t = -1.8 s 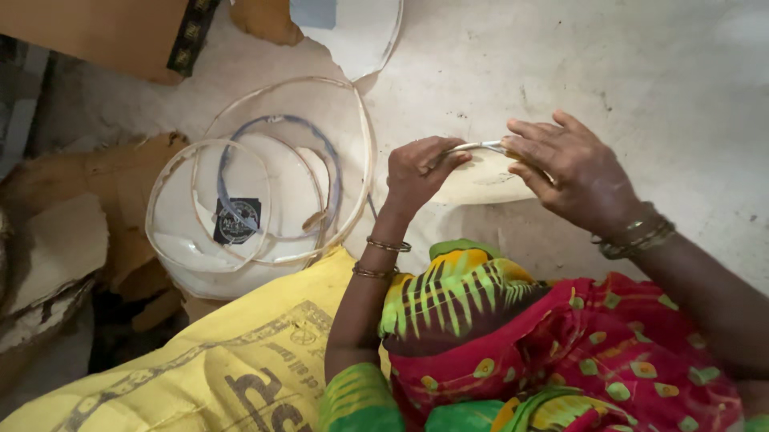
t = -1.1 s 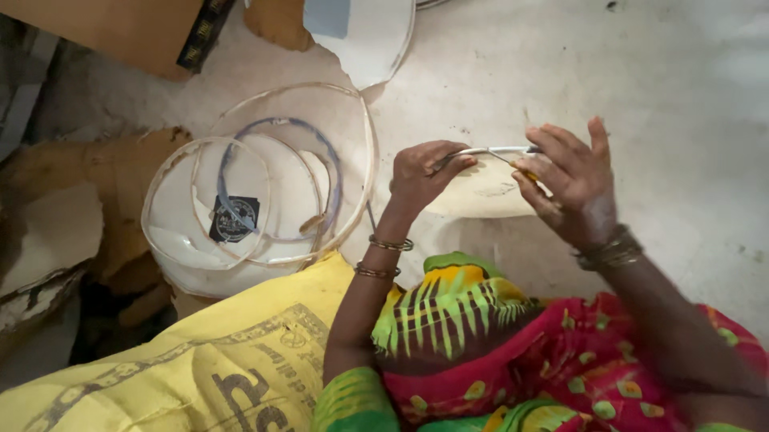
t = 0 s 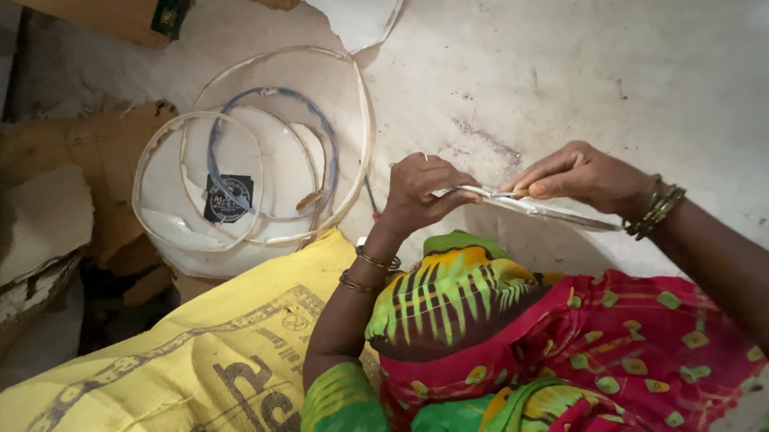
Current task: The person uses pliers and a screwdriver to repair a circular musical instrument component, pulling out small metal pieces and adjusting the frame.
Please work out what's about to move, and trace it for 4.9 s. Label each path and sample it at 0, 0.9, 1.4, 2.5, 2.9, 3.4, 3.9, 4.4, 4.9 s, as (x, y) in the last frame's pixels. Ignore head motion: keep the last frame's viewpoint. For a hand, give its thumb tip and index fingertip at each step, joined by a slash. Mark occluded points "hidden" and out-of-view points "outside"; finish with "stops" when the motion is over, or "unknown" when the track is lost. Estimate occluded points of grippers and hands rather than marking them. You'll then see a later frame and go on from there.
round white drumhead with metal rim: (511, 203) (506, 166) (507, 170) (499, 207) (495, 207) (510, 190) (506, 186) (502, 191) (502, 220)
small yellow-handled screwdriver: (519, 193) (517, 154) (518, 160) (508, 225) (505, 221) (519, 180) (516, 171) (525, 175) (541, 168)
left hand: (479, 199)/(474, 187) (475, 141)/(466, 126) (473, 144)/(470, 134) (454, 216)/(456, 202) (457, 214)/(458, 198) (461, 182)/(461, 168) (464, 178)/(466, 166) (472, 191)/(469, 178) (480, 220)/(479, 206)
right hand: (534, 194)/(515, 191) (501, 154)/(516, 131) (516, 168)/(525, 155) (525, 247)/(521, 222) (523, 240)/(525, 223) (532, 195)/(530, 180) (534, 186)/(527, 168) (521, 192)/(525, 177) (530, 207)/(527, 217)

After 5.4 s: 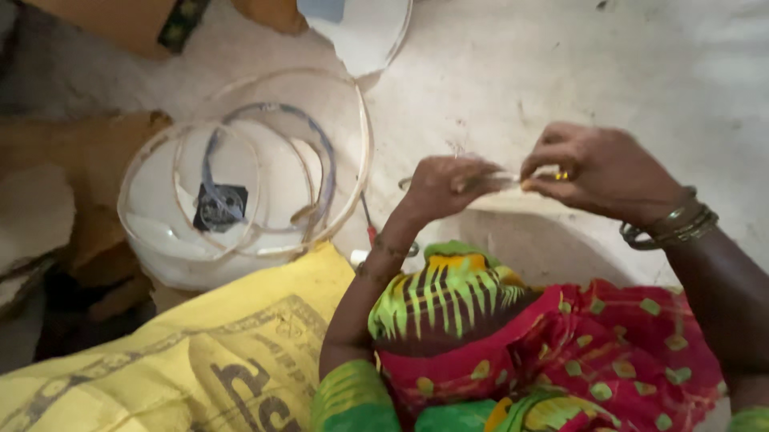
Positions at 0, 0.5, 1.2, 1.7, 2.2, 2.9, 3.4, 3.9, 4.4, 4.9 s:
round white drumhead with metal rim: (505, 192) (515, 191) (516, 186) (536, 158) (528, 113) (567, 180) (536, 146) (558, 83) (528, 140) (525, 156)
small yellow-handled screwdriver: (553, 176) (589, 187) (556, 169) (518, 153) (544, 139) (700, 163) (638, 156) (678, 152) (577, 281) (523, 201)
left hand: (502, 194)/(503, 173) (495, 182)/(499, 169) (500, 170)/(500, 160) (483, 142)/(485, 133) (494, 159)/(515, 133) (545, 166)/(541, 150) (450, 128)/(453, 142) (404, 131)/(423, 132) (399, 118)/(409, 127) (514, 130)/(506, 123)
right hand: (525, 194)/(531, 183) (576, 205)/(580, 188) (551, 173)/(557, 174) (512, 156)/(517, 151) (489, 189)/(528, 153) (680, 165)/(689, 143) (633, 180)/(626, 162) (674, 165)/(678, 152) (595, 282)/(588, 265) (514, 218)/(519, 205)

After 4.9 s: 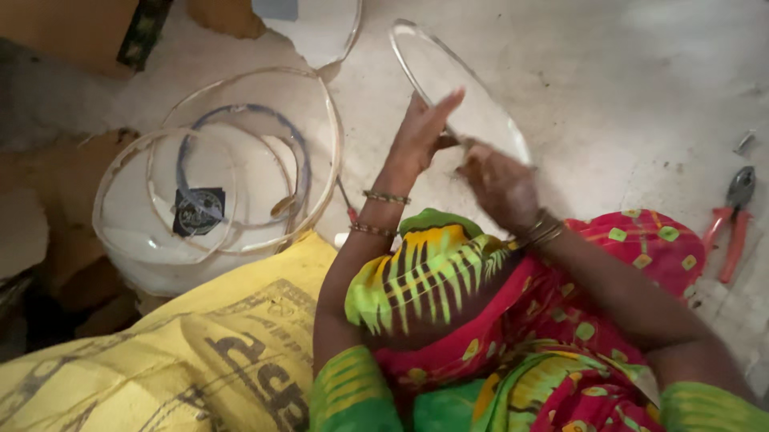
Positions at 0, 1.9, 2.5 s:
round white drumhead with metal rim: (463, 108) (453, 98) (430, 102)
small yellow-handled screwdriver: (466, 146) (529, 128) (534, 157)
left hand: (449, 86)/(445, 86) (453, 61)/(446, 74) (431, 70)/(416, 66)
right hand: (461, 162)/(464, 150) (536, 124)/(539, 124) (536, 149)/(542, 154)

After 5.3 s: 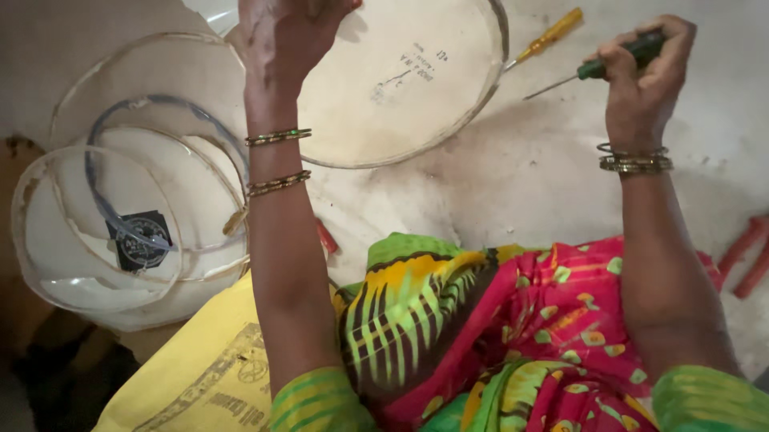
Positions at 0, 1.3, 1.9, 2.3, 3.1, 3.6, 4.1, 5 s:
round white drumhead with metal rim: (367, 58) (389, 63) (388, 65) (397, 107) (408, 87) (414, 83) (421, 91) (409, 100)
dark green-handled screwdriver: (604, 66) (572, 84) (568, 83) (523, 113) (550, 87) (552, 84) (568, 76) (584, 84)
left hand: outside (361, 14)/(331, 19) (356, 22)/(338, 14) (369, 72)/(346, 63) (415, 37)/(409, 35) (435, 40)/(426, 32) (446, 43)/(429, 35) (416, 51)/(389, 44)
right hand: (609, 50)/(640, 35) (571, 79)/(604, 64) (570, 76)/(598, 63) (531, 94)/(536, 79) (552, 81)/(570, 71) (561, 74)/(576, 63) (586, 67)/(602, 45) (602, 68)/(621, 56)

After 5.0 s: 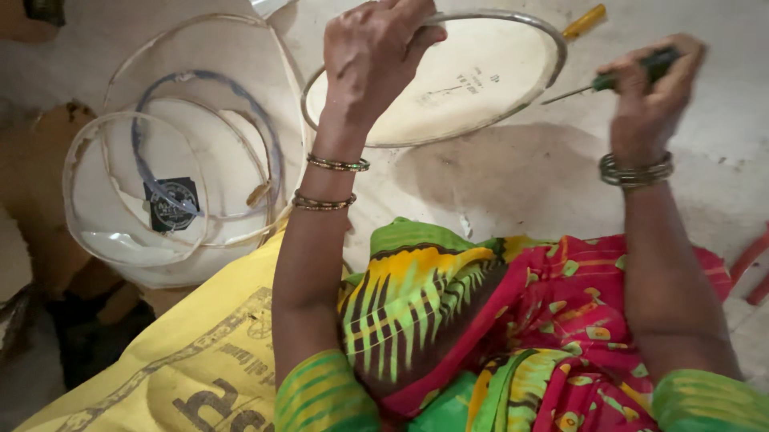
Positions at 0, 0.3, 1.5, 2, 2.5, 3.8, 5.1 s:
round white drumhead with metal rim: (434, 79) (432, 80) (435, 107) (424, 130) (391, 117) (412, 165) (392, 169)
dark green-handled screwdriver: (610, 80) (573, 84) (589, 83) (592, 92) (539, 114) (530, 129) hidden
left hand: (445, 31)/(419, 21) (442, 33)/(424, 14) (452, 67)/(424, 71) (402, 114)/(369, 98) (339, 96)/(288, 87) (456, 146)/(424, 130) (457, 199)/(436, 177)
right hand: (629, 65)/(651, 53) (570, 71)/(588, 68) (605, 66)/(620, 49) (604, 70)/(626, 60) (526, 111)/(544, 90) (511, 116)/(527, 117) (443, 135)/(453, 115)

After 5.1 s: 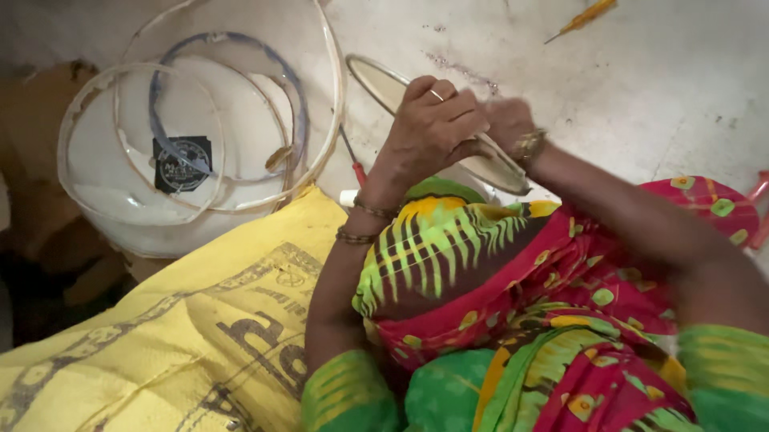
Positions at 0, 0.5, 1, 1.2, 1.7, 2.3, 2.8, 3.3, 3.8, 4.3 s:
dark green-handled screwdriver: hidden (607, 95) (585, 98) (587, 109) (549, 75) (579, 71) (544, 72) (510, 50) (562, 76) (514, 56)
left hand: (495, 157)/(479, 134) (500, 119)/(472, 101) (501, 110)/(471, 97) (503, 105)/(464, 98) (505, 115)/(470, 104) (500, 116)/(467, 104) (498, 106)/(462, 98) (496, 120)/(467, 108) (485, 102)/(453, 90) (479, 100)/(449, 91)
right hand: (465, 118)/(475, 101) (657, 33)/(649, 29) (597, 64)/(608, 59) (573, 83)/(591, 79) (533, 67)/(549, 57) (576, 38)/(582, 31) (520, 66)/(538, 69) (500, 63)/(517, 48) (548, 68)/(549, 69) (495, 60)/(515, 45)

